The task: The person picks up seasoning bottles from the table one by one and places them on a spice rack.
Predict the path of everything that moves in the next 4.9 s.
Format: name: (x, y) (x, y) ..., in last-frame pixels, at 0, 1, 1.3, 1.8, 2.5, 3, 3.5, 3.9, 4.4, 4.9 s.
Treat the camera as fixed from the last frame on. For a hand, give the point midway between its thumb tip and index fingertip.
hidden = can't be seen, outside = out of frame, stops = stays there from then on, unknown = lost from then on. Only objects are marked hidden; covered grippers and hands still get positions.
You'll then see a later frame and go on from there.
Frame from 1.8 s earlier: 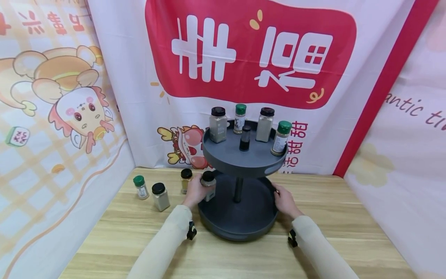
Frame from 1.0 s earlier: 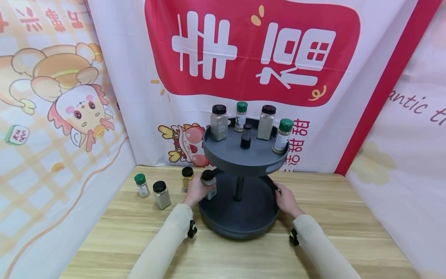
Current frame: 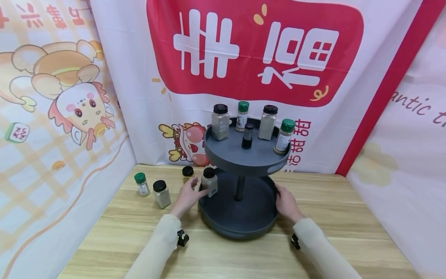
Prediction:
left hand: (200, 182) (183, 193) (176, 197) (165, 199) (154, 197) (157, 188) (161, 189) stops

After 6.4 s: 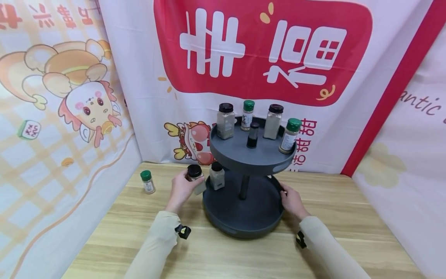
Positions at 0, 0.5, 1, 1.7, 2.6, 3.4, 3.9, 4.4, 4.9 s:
black-capped jar of pale seasoning: (197, 179) (208, 180) (213, 186) (214, 189) stops
left hand: (198, 176) (209, 178) (214, 182) (215, 185) (214, 187) (214, 188) (213, 188) (212, 187) (211, 184)

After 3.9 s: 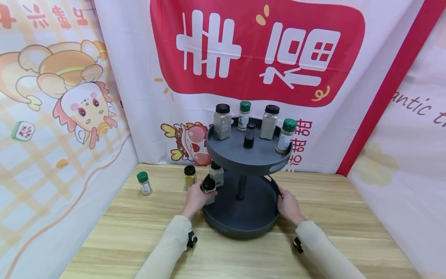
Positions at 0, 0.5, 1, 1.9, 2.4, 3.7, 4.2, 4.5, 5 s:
black-capped jar of pale seasoning: (209, 191) (208, 191) (208, 190) (209, 182) stops
left hand: (210, 189) (209, 187) (208, 185) (188, 183) (182, 182) (187, 174) stops
right hand: (276, 189) (276, 190) (276, 190) (276, 197) (276, 200) (274, 182) stops

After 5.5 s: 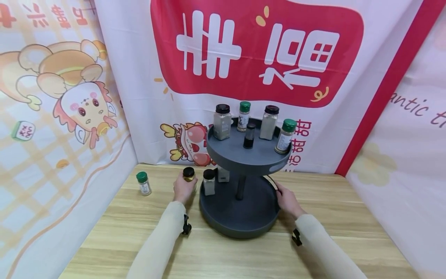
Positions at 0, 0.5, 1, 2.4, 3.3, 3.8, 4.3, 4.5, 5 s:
black-capped jar of yellow seasoning: (189, 177) (187, 178) (185, 180) (197, 179) (203, 183) (206, 186) stops
left hand: (190, 176) (187, 177) (186, 179) (197, 175) (204, 179) (207, 181) stops

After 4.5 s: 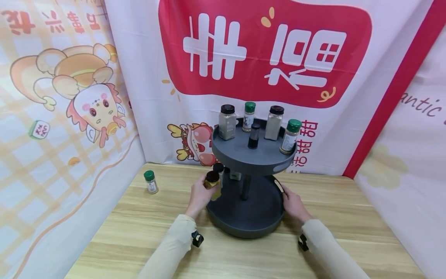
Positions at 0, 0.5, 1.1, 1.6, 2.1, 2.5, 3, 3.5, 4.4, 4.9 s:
left hand: (214, 181) (214, 181) (213, 182) (214, 182) (214, 182) (213, 181) (212, 180) (204, 178) (170, 183) (158, 183)
right hand: (279, 186) (279, 189) (279, 191) (280, 192) (280, 194) (280, 196) (280, 196) (280, 199) (280, 188) (278, 185)

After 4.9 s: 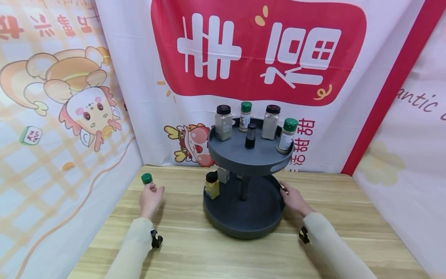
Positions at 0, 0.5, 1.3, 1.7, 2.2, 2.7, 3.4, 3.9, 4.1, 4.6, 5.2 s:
green-capped seasoning bottle: (148, 182) (148, 182) (148, 184) (147, 184) (147, 184) (149, 184) (156, 180) (168, 176) (172, 175) (181, 175) (191, 174)
left hand: (156, 185) (148, 188) (144, 183) (145, 181) (146, 181) (149, 181) (156, 176) (168, 172) (173, 172) (181, 172) (191, 171)
right hand: (277, 184) (276, 184) (275, 183) (275, 183) (276, 184) (276, 185) (277, 186) (278, 187) (278, 188) (278, 190) (279, 193)

